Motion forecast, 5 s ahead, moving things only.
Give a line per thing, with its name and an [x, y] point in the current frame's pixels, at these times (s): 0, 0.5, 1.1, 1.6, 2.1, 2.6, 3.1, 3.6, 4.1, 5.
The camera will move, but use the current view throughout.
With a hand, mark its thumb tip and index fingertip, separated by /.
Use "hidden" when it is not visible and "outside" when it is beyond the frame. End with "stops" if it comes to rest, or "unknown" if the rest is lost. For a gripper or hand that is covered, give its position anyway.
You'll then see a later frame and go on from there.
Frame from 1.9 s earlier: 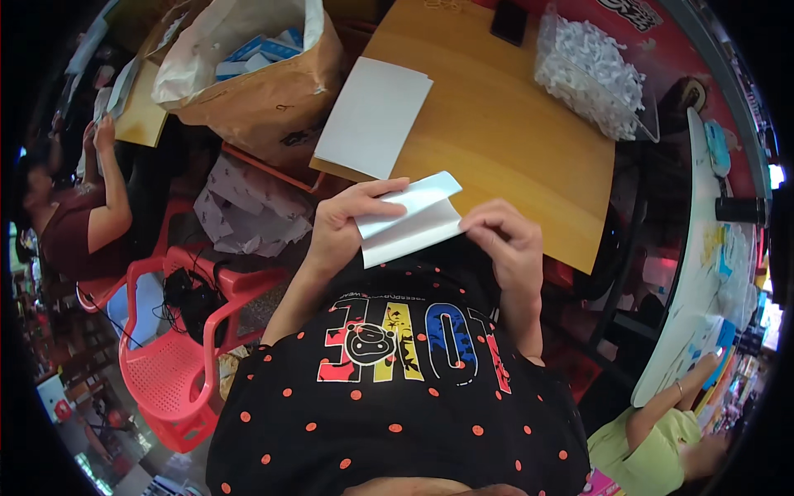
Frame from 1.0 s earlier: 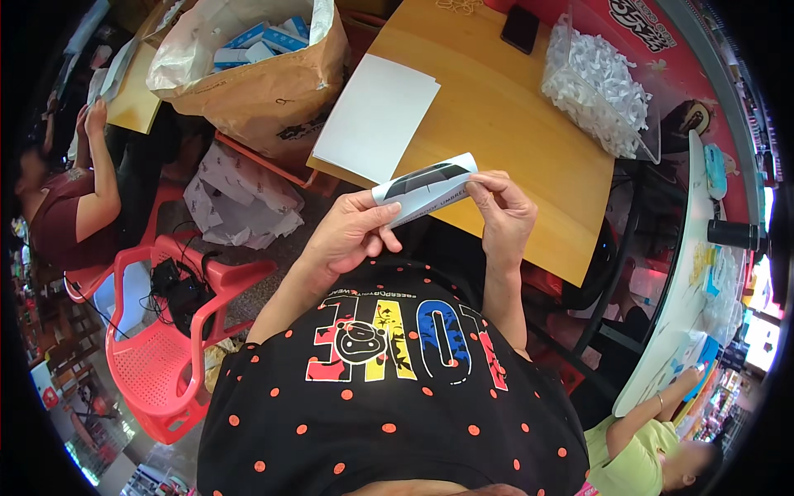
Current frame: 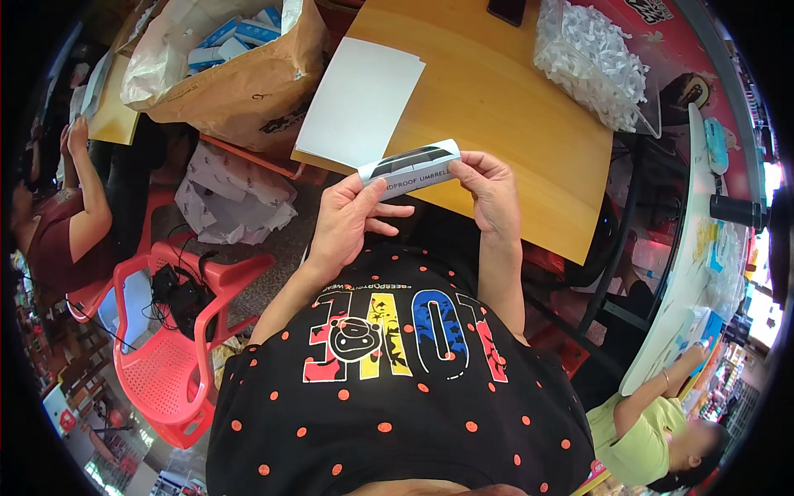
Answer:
printed paper umbrella sleeve: [411, 169] [409, 169] [404, 173] [402, 169] [389, 164] [398, 164] [399, 164] [400, 168] [398, 178] [402, 176]
left hand: [380, 178]/[396, 169] [377, 177]/[394, 168] [370, 174]/[388, 170] [379, 177]/[390, 172] [368, 172]/[379, 167] [386, 187]/[390, 172] [393, 188]/[394, 177] [394, 196]/[386, 191] [389, 205]/[385, 192] [393, 207]/[389, 195]
right hand: [453, 165]/[452, 154] [451, 167]/[452, 161] [441, 173]/[434, 171] [440, 173]/[432, 170] [440, 183]/[444, 168] [440, 187]/[444, 183] [441, 185]/[441, 177] [440, 187]/[442, 180] [450, 181]/[447, 180] [467, 225]/[465, 224]

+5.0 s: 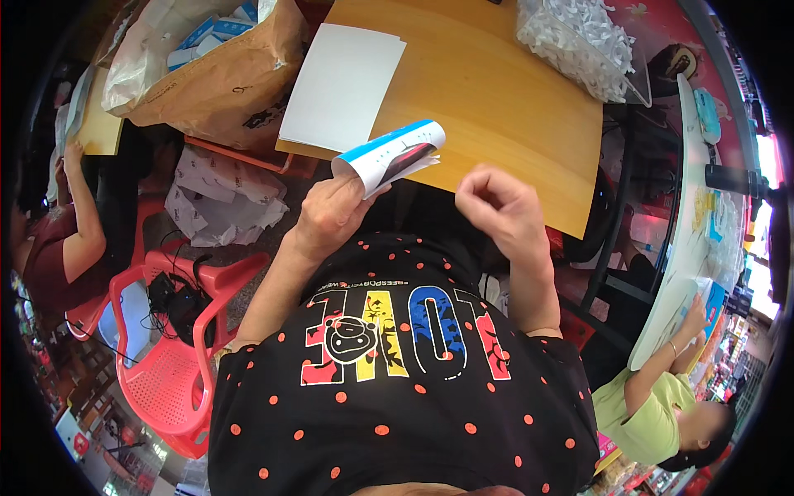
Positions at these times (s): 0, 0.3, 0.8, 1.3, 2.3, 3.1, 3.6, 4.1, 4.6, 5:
printed paper umbrella sleeve: [390, 156] [400, 158] [412, 156] [399, 150] [379, 140] [397, 136] [368, 154] hidden hidden hidden
printed paper umbrella sleeve: [342, 87] [342, 87] [342, 87] [342, 87] [342, 87] [342, 87] [342, 87] [342, 87] [339, 87] [352, 162]
left hand: [383, 188]/[378, 176] [390, 189]/[388, 173] [397, 191]/[400, 174] [361, 157]/[377, 151] [350, 141]/[367, 139] [382, 140]/[381, 138] [308, 153]/[310, 164] [216, 95]/[203, 78] [276, 173]/[289, 170] [303, 145]/[322, 123]
right hand: [461, 200]/[459, 200] [452, 168]/[459, 160] [426, 274]/[418, 268] [633, 39]/[639, 36] [431, 144]/[431, 137] [429, 145]/[420, 138] [426, 163]/[417, 175] [372, 151]/[377, 105] [365, 146]/[360, 131] [409, 211]/[401, 201]

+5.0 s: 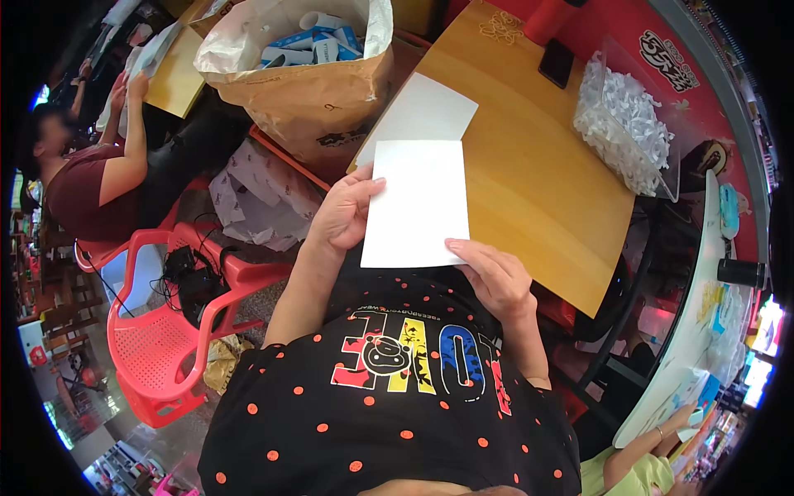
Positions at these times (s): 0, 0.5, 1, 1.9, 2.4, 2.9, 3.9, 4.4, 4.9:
printed paper umbrella sleeve: [417, 203] [443, 211] [448, 201] [442, 202] [439, 205] [435, 206] [439, 207] [447, 204] [443, 201]
left hand: [378, 176]/[397, 162] [399, 212]/[419, 208] [394, 208]/[408, 193] [421, 216]/[428, 205] [415, 209]/[424, 204] [410, 205]/[423, 203] [415, 202]/[428, 204] [430, 206]/[439, 202] [432, 217]/[436, 206]
right hand: [459, 258]/[457, 246] [499, 226]/[496, 221] [490, 211]/[488, 208] [483, 211]/[489, 215] [478, 211]/[474, 209] [475, 209]/[470, 212] [477, 213]/[466, 213] [484, 216]/[474, 210] [480, 225]/[486, 219]

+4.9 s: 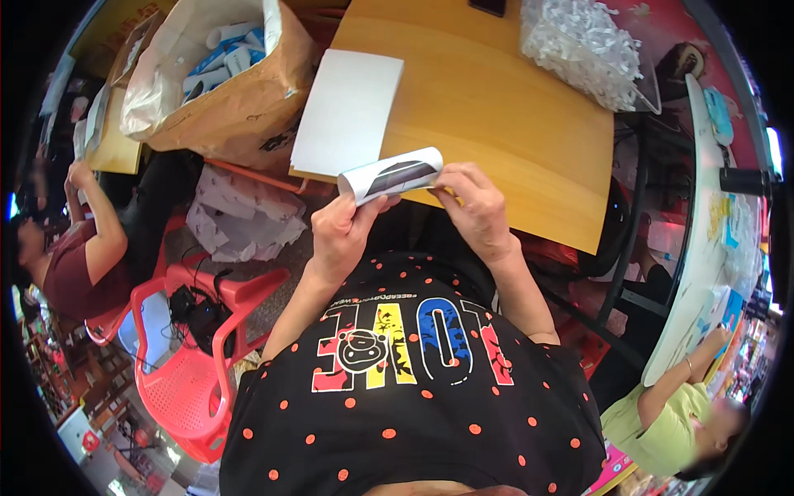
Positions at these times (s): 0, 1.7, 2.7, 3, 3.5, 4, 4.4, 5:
printed paper umbrella sleeve: [391, 175] [397, 176] [392, 179] [398, 182] [405, 170] [418, 163] [384, 150] [387, 153]
left hand: [381, 196]/[383, 183] [389, 204]/[386, 189] [385, 206]/[381, 191] [389, 210]/[388, 196] [387, 205]/[392, 188] [393, 180]/[402, 168] [350, 155]/[366, 149] [362, 163]/[375, 155]
right hand: [438, 189]/[441, 182] [453, 182]/[448, 178] [453, 174]/[451, 175] [441, 184]/[440, 186] [446, 242]/[447, 242] [631, 36]/[621, 34] [470, 145]/[474, 137] [445, 155]/[447, 155]

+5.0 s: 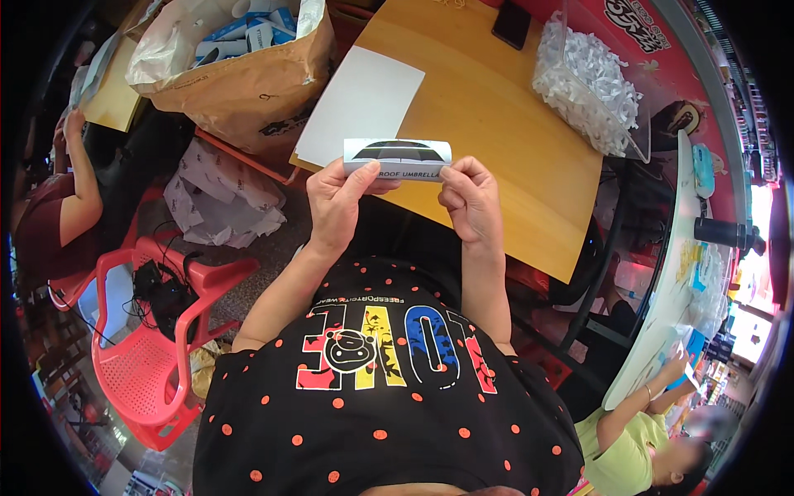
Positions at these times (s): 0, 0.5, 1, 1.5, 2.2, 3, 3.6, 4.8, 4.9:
printed paper umbrella sleeve: [397, 159] [403, 164] [405, 164] [387, 183] hidden hidden hidden hidden hidden
printed paper umbrella sleeve: [361, 105] [361, 105] [361, 105] [361, 105] [361, 105] [359, 114] [359, 118] [407, 244] [413, 239]
left hand: [373, 164]/[385, 158] [378, 165]/[391, 163] [392, 165]/[394, 162] [345, 171]/[345, 185] [239, 148]/[249, 130] [294, 155]/[300, 145] [294, 152]/[300, 142] [367, 269]/[394, 263] [358, 261]/[380, 248]
right hand: [451, 171]/[452, 171] [438, 173]/[433, 164] [436, 169]/[430, 163] [433, 188]/[427, 200] [374, 181]/[377, 142] [371, 181]/[366, 161] [384, 185]/[379, 179] [455, 255]/[452, 250] [458, 255]/[457, 250]

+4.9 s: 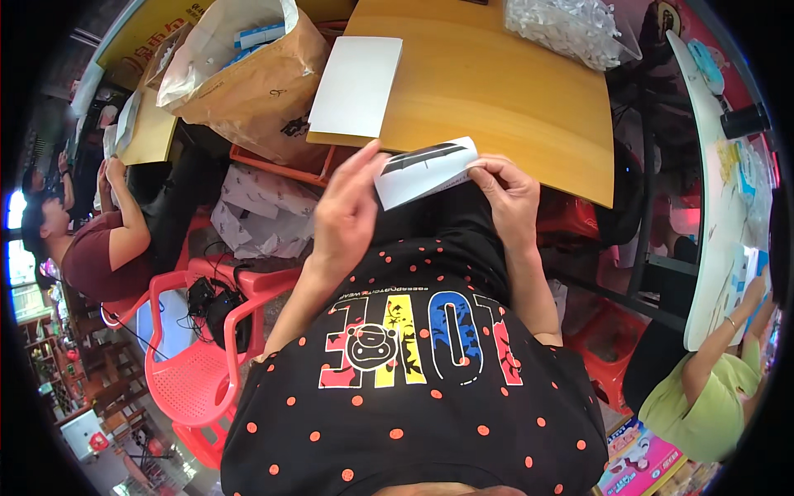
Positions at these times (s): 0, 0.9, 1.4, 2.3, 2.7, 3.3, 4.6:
printed paper umbrella sleeve: [427, 172] [398, 139] [396, 128] [395, 129] [397, 132] [398, 134] [395, 124]
left hand: [372, 194]/[387, 173] [361, 159]/[377, 149] [360, 145]/[376, 136] [364, 135]/[377, 135] [362, 131]/[379, 132] [365, 130]/[383, 134] [371, 127]/[384, 123]
right hand: [472, 173]/[470, 169] [436, 123]/[437, 122] [435, 119]/[438, 121] [432, 121]/[433, 121] [433, 123]/[434, 122] [434, 132]/[433, 128] [446, 136]/[448, 118]

